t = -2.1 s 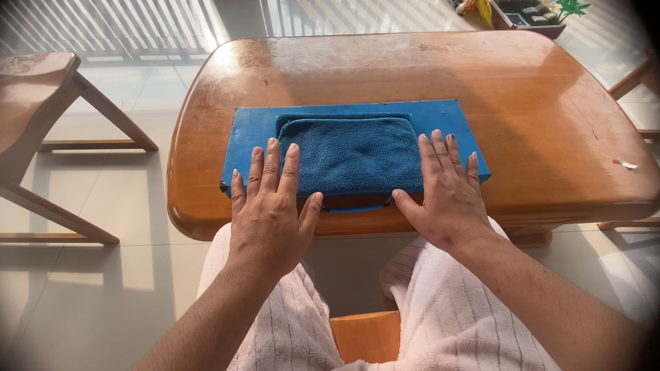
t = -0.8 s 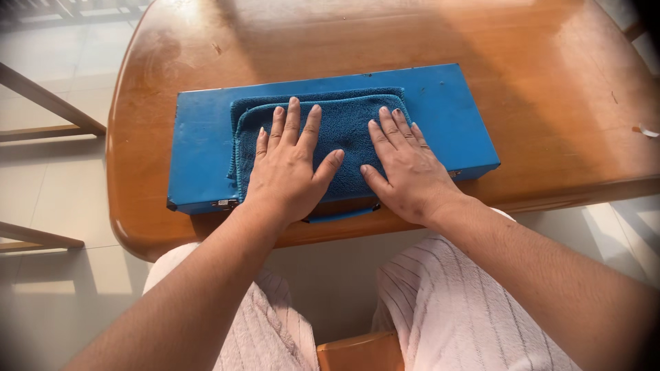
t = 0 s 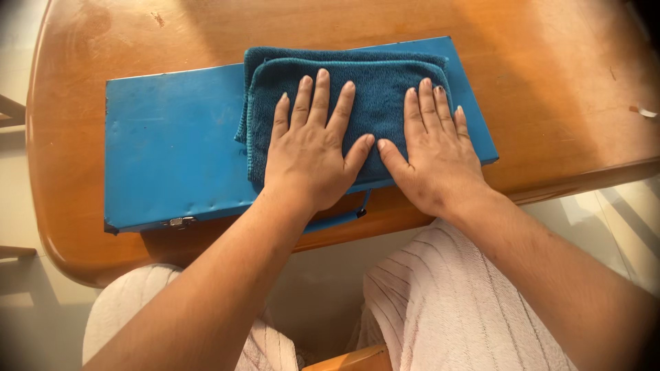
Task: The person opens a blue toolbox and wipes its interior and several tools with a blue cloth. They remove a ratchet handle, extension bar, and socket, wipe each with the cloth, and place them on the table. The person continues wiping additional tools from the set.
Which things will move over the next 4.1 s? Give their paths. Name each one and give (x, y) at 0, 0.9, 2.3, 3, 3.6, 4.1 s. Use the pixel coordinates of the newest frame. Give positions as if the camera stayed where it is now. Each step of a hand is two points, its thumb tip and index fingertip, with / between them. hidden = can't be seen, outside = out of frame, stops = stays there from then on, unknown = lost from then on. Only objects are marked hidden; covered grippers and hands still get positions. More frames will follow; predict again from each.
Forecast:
blue microfiber cloth: (345, 118) (320, 123) (202, 181) (99, 145) (114, 165) (105, 184)
left hand: (370, 138)/(347, 82) (359, 145)/(320, 87) (198, 160)/(113, 153) (82, 164)/(59, 149) (112, 218)/(133, 184) (83, 200)/(90, 187)
right hand: (384, 143)/(416, 90) (366, 141)/(382, 84) (304, 207)/(313, 173) (454, 162)/(524, 160) (452, 183)/(456, 184) (219, 234)/(221, 175)

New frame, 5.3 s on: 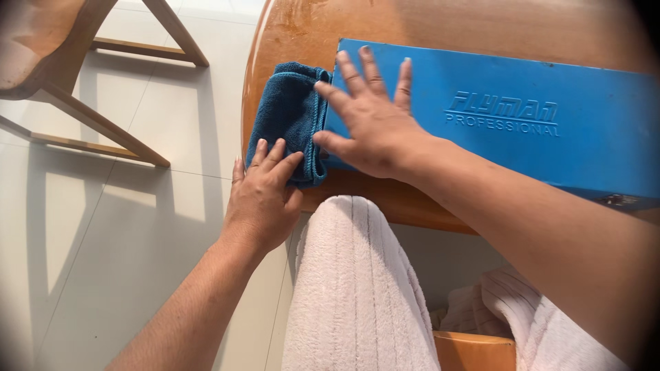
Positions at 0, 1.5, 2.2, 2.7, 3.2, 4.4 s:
blue microfiber cloth: (291, 122) (258, 131) (258, 131) (258, 131) (258, 131) (412, 108)
blue metal toolbox lid: (500, 115) (500, 115) (526, 25) (511, 1) hidden (514, 11)
left hand: (289, 186)/(300, 147) (327, 162)/(343, 177) outside outside (269, 111)/(259, 71) (471, 144)/(468, 95)
right hand: (321, 137)/(324, 83) (574, 180)/(566, 198) outside unknown

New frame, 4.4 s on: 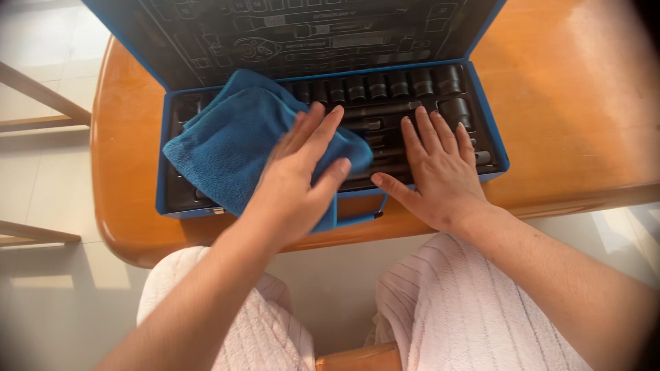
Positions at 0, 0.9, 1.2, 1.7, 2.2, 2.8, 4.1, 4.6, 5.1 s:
blue microfiber cloth: (260, 147) (427, 128) (316, 161) (205, 158) (363, 166) (185, 200) (176, 134) (273, 169) (360, 233)
long black breaker bar handle: (356, 176) (356, 176) (356, 176) (356, 176) (356, 176) (356, 176) (300, 306) (361, 346) outside
left hand: (337, 168)/(328, 117) (456, 149)/(475, 113) (340, 193)/(347, 149) (234, 145)/(206, 117) (388, 209)/(399, 161) (168, 197)/(178, 172) (63, 51)/(161, 73) (261, 92)/(244, 93) (311, 132)/(335, 151)
right hand: (373, 181)/(408, 119) (418, 191)/(492, 101) (410, 198)/(470, 113) (412, 202)/(472, 119) (417, 201)/(471, 116) (360, 191)/(363, 179) (289, 258)/(289, 298) (358, 272)/(337, 334) (366, 284)/(354, 349)

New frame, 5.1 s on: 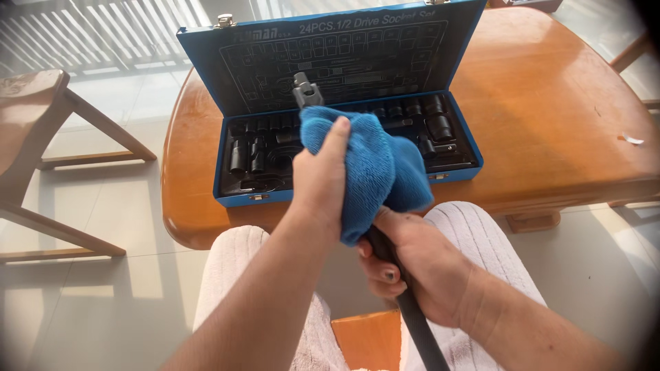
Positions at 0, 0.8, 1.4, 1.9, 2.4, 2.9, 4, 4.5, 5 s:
blue microfiber cloth: (363, 170) (370, 211) (366, 238) (362, 253) (361, 296) (358, 306) (340, 242) (364, 285) (375, 285)
long black breaker bar handle: (376, 237) (368, 231) (354, 216) (365, 199) (372, 198) (367, 202) (388, 162) (379, 166) (380, 171)
left hand: (332, 110)/(347, 133) (360, 175)/(357, 194) (361, 214)/(369, 224) (358, 215)/(362, 228) (343, 225)/(366, 261) (334, 233)/(356, 268) (360, 228)/(337, 209) (346, 211)/(358, 242) (355, 220)/(372, 247)
right hand: (368, 198)/(361, 244) (371, 237)/(363, 271) (368, 261)/(372, 287) (361, 174)/(351, 183) (372, 164)/(362, 173) (375, 159)/(369, 166) (391, 138)/(384, 142) (384, 130)/(373, 142) (378, 127)/(369, 138)

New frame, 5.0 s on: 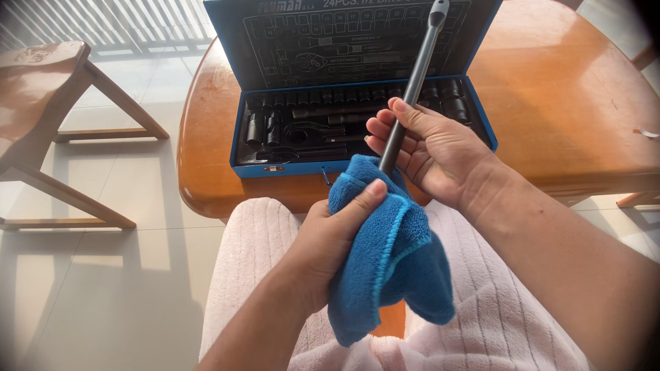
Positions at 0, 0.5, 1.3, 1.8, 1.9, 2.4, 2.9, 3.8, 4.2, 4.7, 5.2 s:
blue microfiber cloth: (386, 249) (340, 180) (395, 252) (394, 121) (384, 141) (309, 140) (304, 172) (327, 203) (324, 208) (319, 204) (325, 207)
long black breaker bar handle: (395, 142) (413, 88) (471, 58) (408, 144) (402, 153) (422, 191) (416, 202) (418, 214) (419, 214) (424, 220) (424, 217)
left hand: (370, 185)/(384, 216) (277, 143)/(335, 144) (396, 195)/(398, 220) (371, 80)/(371, 106) (365, 90)/(357, 115) (269, 101)/(292, 117) (287, 133)/(293, 148) (295, 170)/(322, 179) (288, 165)/(323, 182) (299, 167)/(311, 179) (301, 164)/(324, 182)
right hand: (396, 99)/(385, 111) (410, 84)/(393, 87) (478, 7)/(461, 13) (399, 157)/(392, 155) (395, 174)/(390, 171) (400, 202)/(398, 191) (398, 210)/(408, 218) (397, 222)/(413, 223) (400, 224)/(411, 215) (404, 230)/(414, 220) (405, 227)/(415, 219)

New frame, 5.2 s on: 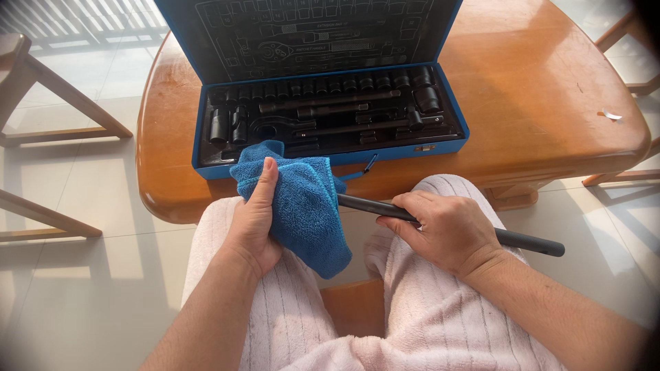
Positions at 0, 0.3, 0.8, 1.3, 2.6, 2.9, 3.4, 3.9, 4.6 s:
blue microfiber cloth: (297, 206) (291, 197) (288, 203) (301, 114) (331, 177) (378, 188) (372, 196) (365, 199) (369, 209)
long black breaker bar handle: (400, 213) (397, 211) (394, 212) (363, 197) (331, 197) (354, 173) (364, 198) stops
left hand: (268, 163)/(296, 180) (255, 162)/(286, 173) (241, 163)/(279, 177) (252, 62)/(294, 89) (294, 118)/(322, 154) (353, 147)/(376, 174) (346, 151)/(369, 186) (343, 160)/(367, 195) (392, 180)/(366, 186)
right hand: (380, 224)/(391, 215) (375, 222)/(386, 212) (369, 222)/(385, 216) (350, 165)/(338, 212) (350, 219)/(341, 261) (374, 191)/(384, 241) (369, 195)/(364, 232) (368, 198)/(372, 242) (404, 130)/(383, 152)

